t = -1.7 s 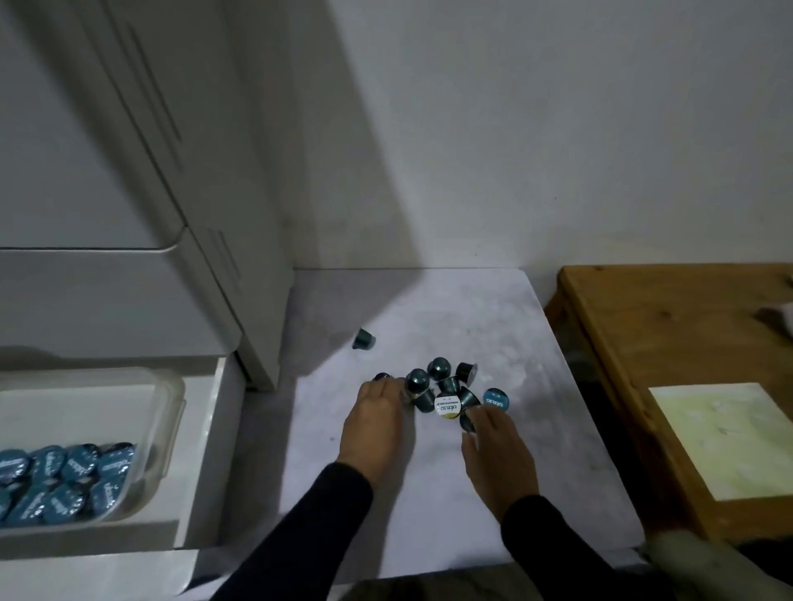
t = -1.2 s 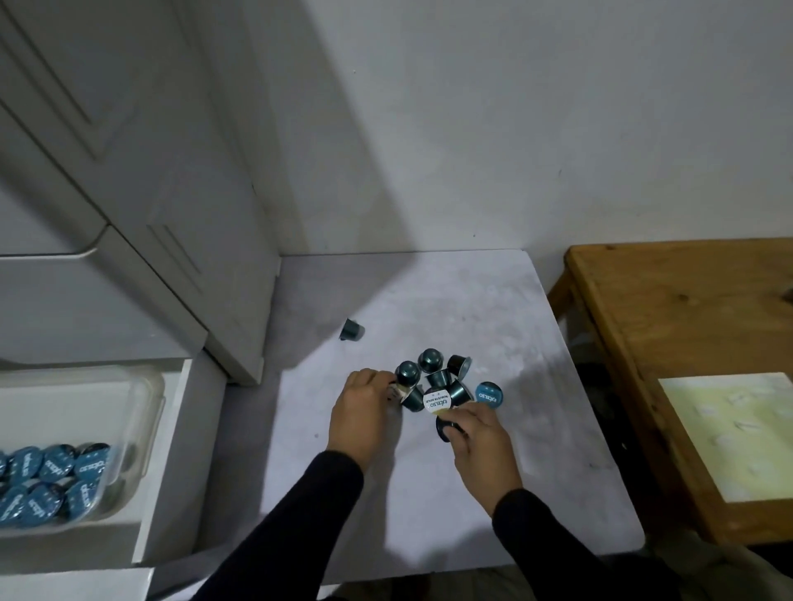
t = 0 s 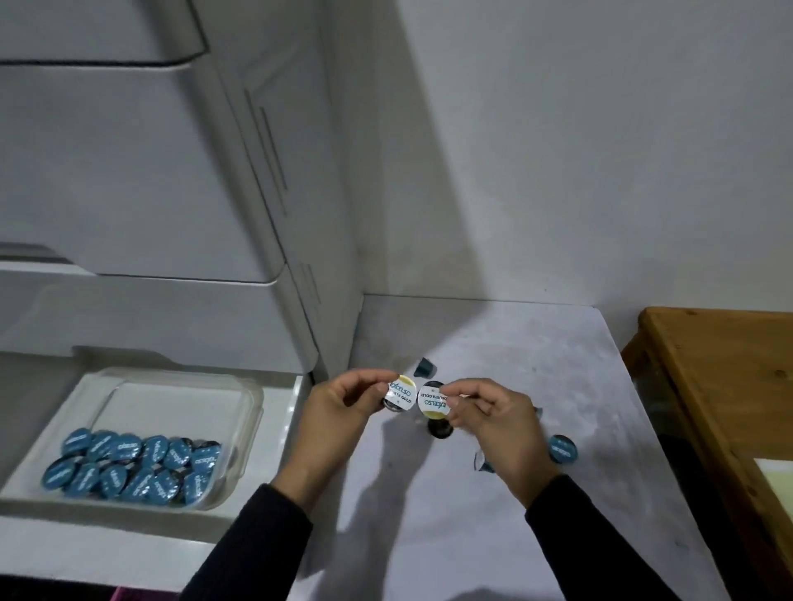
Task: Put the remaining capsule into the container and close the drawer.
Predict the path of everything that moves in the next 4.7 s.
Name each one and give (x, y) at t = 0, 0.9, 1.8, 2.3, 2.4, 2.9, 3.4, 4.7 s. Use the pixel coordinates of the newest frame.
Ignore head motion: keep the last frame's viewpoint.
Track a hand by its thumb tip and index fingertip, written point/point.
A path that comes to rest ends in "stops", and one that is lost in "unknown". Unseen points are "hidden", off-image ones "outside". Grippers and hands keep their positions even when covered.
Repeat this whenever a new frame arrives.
white-lidded coffee capsule: (400, 393) (101, 413) (104, 422) (86, 419) stops
white-lidded coffee capsule: (434, 400) (124, 411) (116, 418) stops
white-lidded coffee capsule: (484, 449) (484, 449) (484, 449) (484, 449) (484, 449) (484, 449) (484, 449) (477, 465)
left hand: (385, 386)/(398, 378) (94, 390)/(104, 400) (96, 400)/(107, 406) (77, 395)/(94, 389) (60, 390)/(83, 384) (36, 407)/(42, 364) (230, 416)/(233, 370) (438, 430)/(448, 425)
right hand: (449, 400)/(441, 393) (139, 405)/(107, 404) (122, 413)/(102, 411) (106, 413)/(103, 404) (97, 405)/(113, 394) (61, 421)/(97, 402) (272, 435)/(289, 405) (481, 471)/(472, 460)

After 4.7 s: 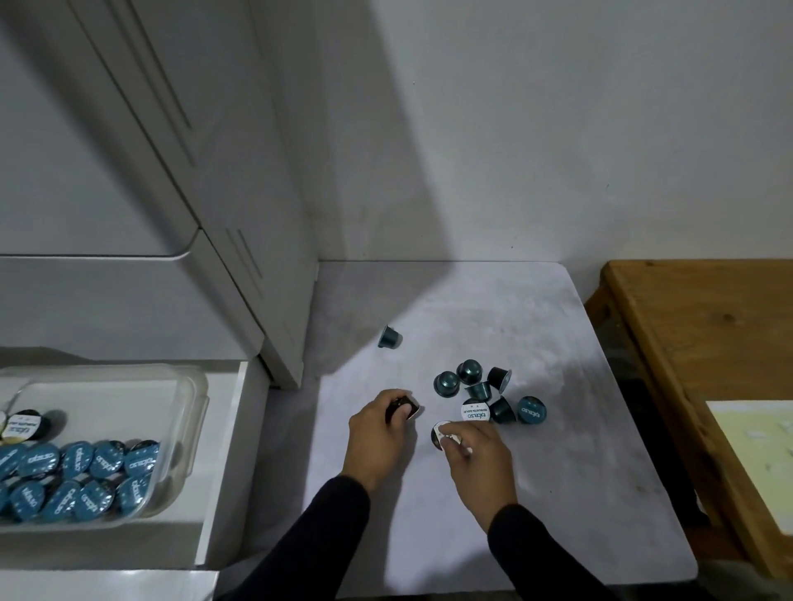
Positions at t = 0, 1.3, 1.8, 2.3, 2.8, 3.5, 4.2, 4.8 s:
blue-lidded coffee capsule: (404, 408) (367, 382) (62, 421) (47, 418) (49, 431) stops
white-lidded coffee capsule: (445, 435) (404, 375) (98, 431) (85, 418) (87, 425) stops
left hand: (403, 405)/(413, 399) (345, 370)/(364, 362) (50, 399)/(64, 403) (36, 396)/(56, 402) (33, 414)/(51, 419) outside (104, 450)/(117, 394) (427, 431)/(429, 395)
right hand: (450, 441)/(440, 432) (424, 372)/(404, 365) (124, 405)/(70, 418) (105, 403)/(55, 414) (109, 413)/(70, 416) (13, 417)/(56, 387) (191, 442)/(213, 439) (472, 464)/(484, 438)

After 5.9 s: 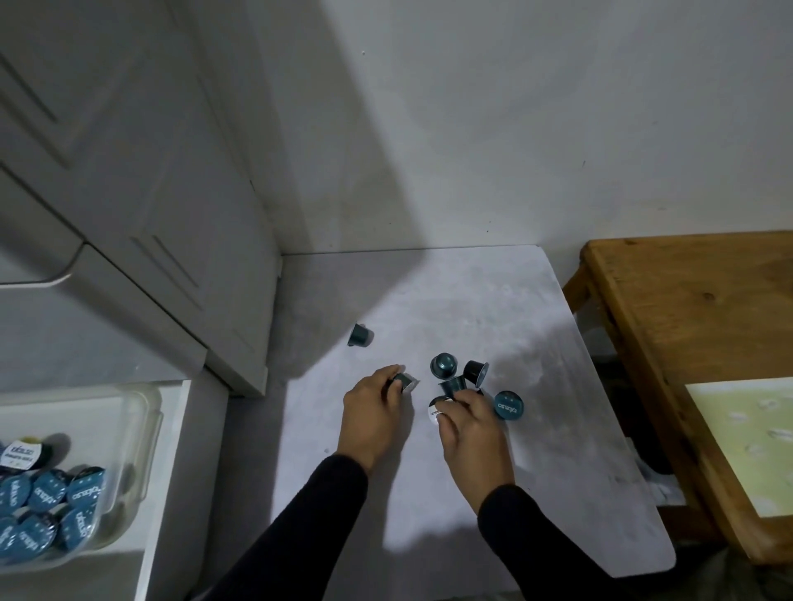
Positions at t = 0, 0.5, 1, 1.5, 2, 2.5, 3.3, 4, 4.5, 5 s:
white-lidded coffee capsule: (401, 384) (402, 388) (375, 389) (34, 456) (42, 438) (65, 453) stops
white-lidded coffee capsule: (439, 410) (430, 416) (412, 390) (93, 457) (79, 441) (85, 453) (95, 449) stops
left hand: (395, 382)/(403, 366) (399, 389)/(411, 380) (352, 387)/(373, 375) outside/(17, 444) (24, 418)/(23, 430) (45, 436)/(59, 438) outside (211, 460)/(238, 422) (454, 412)/(450, 389) (451, 396)/(461, 380)
right hand: (447, 417)/(439, 409) (443, 420)/(428, 407) (433, 390)/(417, 377) (115, 441)/(58, 451) (86, 427)/(38, 439) (77, 432)/(63, 445) outside/(4, 464) (256, 453)/(300, 429) (482, 432)/(490, 422) (470, 416)/(468, 403)

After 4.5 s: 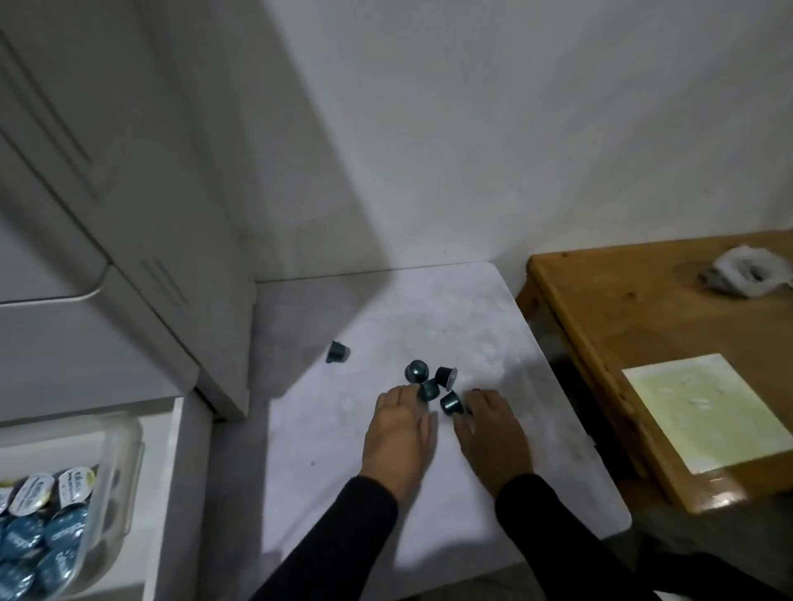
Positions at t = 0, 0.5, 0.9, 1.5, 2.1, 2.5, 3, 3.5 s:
white-lidded coffee capsule: (429, 390) (428, 389) (421, 388) (421, 396) (68, 470) outside outside outside
white-lidded coffee capsule: (451, 403) (441, 406) (436, 414) (426, 425) (170, 462) outside outside outside
left hand: (432, 406)/(425, 388) (427, 397)/(434, 381) (414, 398)/(424, 383) (406, 389)/(422, 384) (21, 475)/(29, 457) outside outside outside
right hand: (457, 425)/(463, 415) (446, 413)/(443, 401) (434, 429)/(433, 416) (442, 425)/(429, 416) (189, 449)/(152, 459) outside outside outside

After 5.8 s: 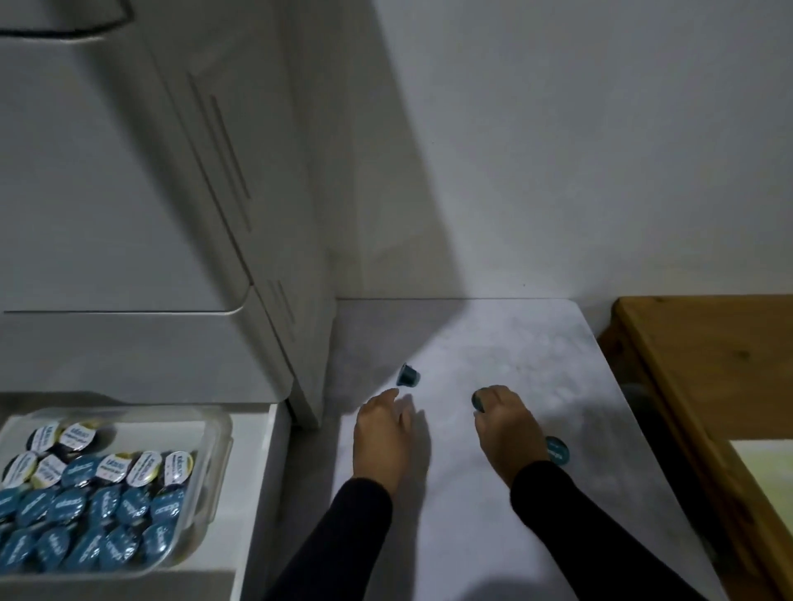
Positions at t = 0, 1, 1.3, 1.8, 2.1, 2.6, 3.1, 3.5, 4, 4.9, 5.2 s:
blue-lidded coffee capsule: (408, 375) (419, 366) (425, 372) (428, 371) (403, 389) (181, 441) (86, 436) (102, 436) (111, 438) stops
white-lidded coffee capsule: (478, 399) (467, 385) (459, 390) (460, 380) (439, 384) (236, 443) (138, 439) stops
left hand: (405, 407)/(399, 394) (423, 375)/(428, 367) (419, 379)/(425, 366) (416, 372)/(427, 356) (387, 385)/(400, 371) (169, 438)/(171, 421) (65, 424)/(81, 417) (83, 423)/(99, 421) (88, 426)/(103, 417) (68, 484)/(78, 438) (218, 466)/(237, 433)
right hand: (484, 428)/(484, 415) (457, 375)/(461, 375) (463, 396)/(459, 383) (473, 380)/(463, 372) (454, 380)/(446, 373) (252, 434)/(227, 432) (143, 437)/(121, 436) (150, 424)/(122, 429) (145, 432)/(116, 434) (96, 476)/(145, 451) (274, 455)/(299, 429)

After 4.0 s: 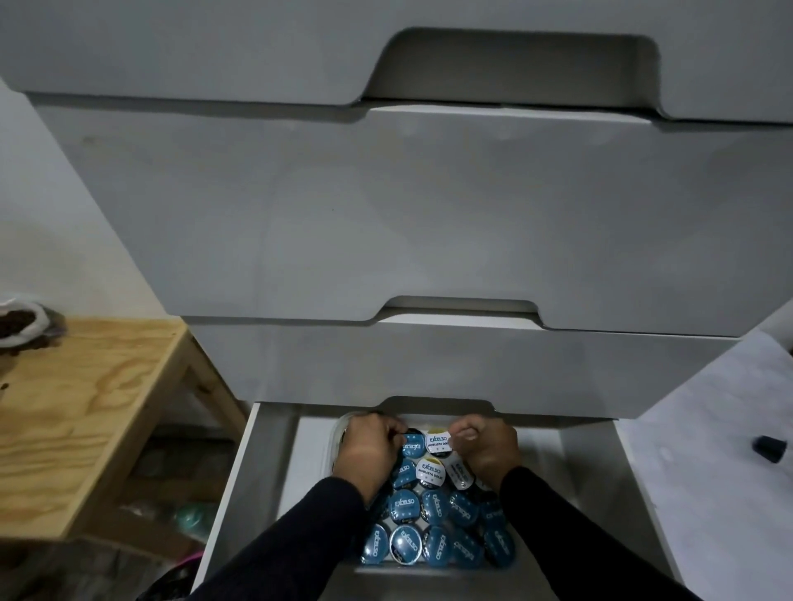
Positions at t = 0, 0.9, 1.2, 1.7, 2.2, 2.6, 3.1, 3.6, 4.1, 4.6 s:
blue-lidded coffee capsule: (769, 449) (769, 449) (769, 449) (769, 449) (772, 443) (774, 443) (788, 432) (539, 458) (468, 439) (458, 439)
blue-lidded coffee capsule: outside outside outside outside outside outside outside (599, 460) (491, 438) (483, 440)
left hand: (404, 431)/(407, 424) (490, 484)/(473, 442) (661, 476)/(634, 447) outside outside/(792, 448) (775, 456)/(791, 440) (785, 434)/outside (530, 459)/(553, 443) (456, 436)/(469, 428) (445, 427)/(461, 426)
right hand: (452, 440)/(448, 440) (508, 478)/(516, 458) (691, 468)/(687, 445) outside outside outside outside (622, 464)/(626, 458) (511, 448)/(501, 438) (506, 448)/(494, 440)

